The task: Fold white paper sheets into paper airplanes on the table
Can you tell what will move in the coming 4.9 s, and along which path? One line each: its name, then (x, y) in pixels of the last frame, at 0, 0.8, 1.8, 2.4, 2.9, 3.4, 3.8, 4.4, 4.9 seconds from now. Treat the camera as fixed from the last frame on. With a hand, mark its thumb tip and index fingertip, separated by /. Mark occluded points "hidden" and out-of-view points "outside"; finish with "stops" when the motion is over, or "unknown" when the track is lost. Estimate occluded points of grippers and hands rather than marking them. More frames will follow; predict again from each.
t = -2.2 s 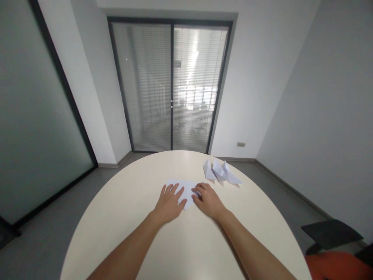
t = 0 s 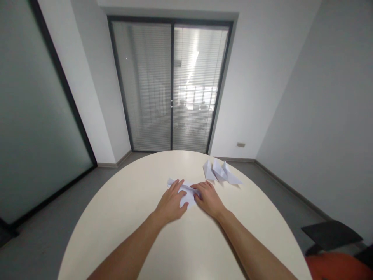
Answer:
white folded paper sheet: (186, 193) (186, 190) (185, 191) (185, 191) (187, 191) (188, 188) (188, 188) (188, 184) (188, 192)
left hand: (186, 204)/(187, 195) (186, 201)/(188, 189) (189, 207)/(185, 190) (188, 205)/(188, 191) (187, 205)/(189, 195) (187, 205)/(191, 196) (186, 202)/(189, 197) (174, 183)/(177, 182) (173, 188)/(173, 185)
right hand: (197, 194)/(190, 189) (190, 201)/(185, 190) (192, 198)/(194, 186) (191, 201)/(188, 189) (192, 201)/(190, 189) (192, 204)/(187, 192) (191, 198)/(189, 196) (199, 187)/(198, 183) (203, 185)/(202, 178)

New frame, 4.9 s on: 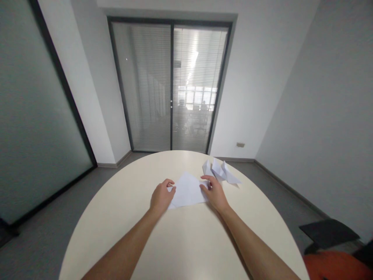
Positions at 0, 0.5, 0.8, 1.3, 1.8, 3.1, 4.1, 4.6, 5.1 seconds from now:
white folded paper sheet: (188, 191) (187, 194) (188, 195) (183, 189) (183, 187) (181, 186) (188, 190) (190, 193) (189, 189)
left hand: (173, 187)/(174, 184) (178, 197)/(184, 195) (182, 200)/(187, 200) (182, 196)/(182, 189) (182, 196)/(185, 191) (184, 202)/(193, 201) (183, 197)/(184, 192) (188, 208)/(190, 205) (188, 209)/(192, 195)
right hand: (202, 184)/(201, 178) (198, 189)/(195, 187) (192, 197)/(188, 193) (191, 201)/(188, 193) (194, 196)/(193, 198) (195, 193)/(192, 193) (195, 191)/(198, 191) (196, 192)/(195, 189) (194, 194)/(190, 189)

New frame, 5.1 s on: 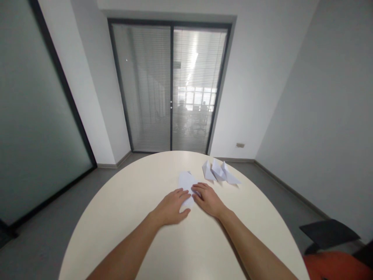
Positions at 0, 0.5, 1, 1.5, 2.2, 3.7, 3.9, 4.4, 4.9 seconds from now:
left hand: (188, 210)/(192, 196) (184, 202)/(188, 196) (185, 203)/(188, 198) (185, 201)/(188, 201) (184, 202)/(187, 202) (183, 199)/(187, 196) (182, 199)/(187, 200) (182, 205)/(186, 206) (185, 202)/(186, 204)
right hand: (194, 195)/(190, 190) (190, 205)/(188, 195) (190, 204)/(187, 198) (189, 206)/(187, 198) (189, 206)/(188, 199) (191, 198)/(187, 199) (192, 198)/(187, 198) (199, 192)/(201, 180) (199, 192)/(201, 182)

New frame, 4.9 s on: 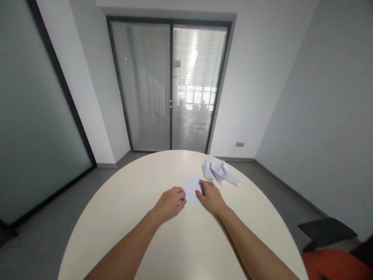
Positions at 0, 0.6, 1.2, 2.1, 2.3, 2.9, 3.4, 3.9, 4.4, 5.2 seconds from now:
white folded paper sheet: (191, 190) (189, 191) (190, 192) (193, 197) (193, 196) (190, 195) (189, 193) (187, 196) (181, 180) (187, 187)
left hand: (184, 200)/(185, 202) (174, 192)/(174, 184) (173, 192)/(175, 188) (174, 194)/(180, 196) (177, 197)/(180, 199) (179, 195)/(182, 194) (176, 193)/(180, 193) (173, 191)/(177, 191) (181, 184)/(181, 180) (187, 187)/(188, 183)
right hand: (198, 191)/(200, 181) (203, 187)/(200, 182) (206, 187)/(203, 176) (206, 190)/(201, 187) (206, 190)/(201, 188) (196, 193)/(199, 183) (200, 189)/(198, 185) (200, 190)/(200, 191) (193, 188)/(194, 190) (187, 193)/(186, 181)

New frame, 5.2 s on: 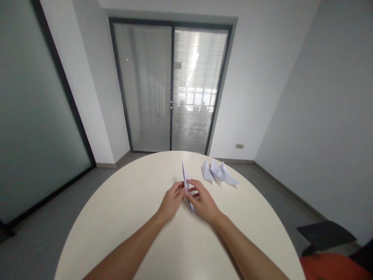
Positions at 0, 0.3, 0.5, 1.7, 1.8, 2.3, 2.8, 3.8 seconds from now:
white folded paper sheet: (186, 188) (186, 187) (187, 186) (186, 190) (185, 191) (188, 192) (186, 190) (186, 180)
left hand: (187, 188)/(187, 184) (186, 188)/(187, 183) (188, 189)/(188, 183) (183, 189)/(184, 187) (182, 189)/(183, 188) (177, 188)/(181, 182) (173, 185)/(178, 180) (179, 183)/(174, 175)
right hand: (187, 194)/(185, 181) (189, 192)/(186, 181) (189, 193)/(187, 179) (191, 189)/(191, 186) (192, 189)/(191, 187) (198, 185)/(193, 179) (197, 185)/(192, 179) (190, 190)/(190, 180)

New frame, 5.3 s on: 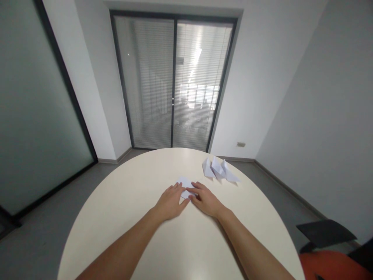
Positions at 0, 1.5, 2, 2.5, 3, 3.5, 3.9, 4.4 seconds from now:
white folded paper sheet: (186, 189) (186, 191) (185, 192) (185, 197) stops
left hand: (188, 199)/(187, 189) (183, 196)/(184, 192) (180, 190)/(182, 191) (178, 189)/(180, 190) (176, 191)/(180, 185) (177, 193)/(186, 189) (180, 194)/(184, 193) (181, 193)/(180, 194)
right hand: (191, 197)/(186, 189) (195, 198)/(185, 192) (191, 193)/(186, 193) (192, 190)/(191, 195) (194, 189)/(192, 186) (194, 190)/(189, 187) (190, 196)/(183, 191) (195, 189)/(193, 188)

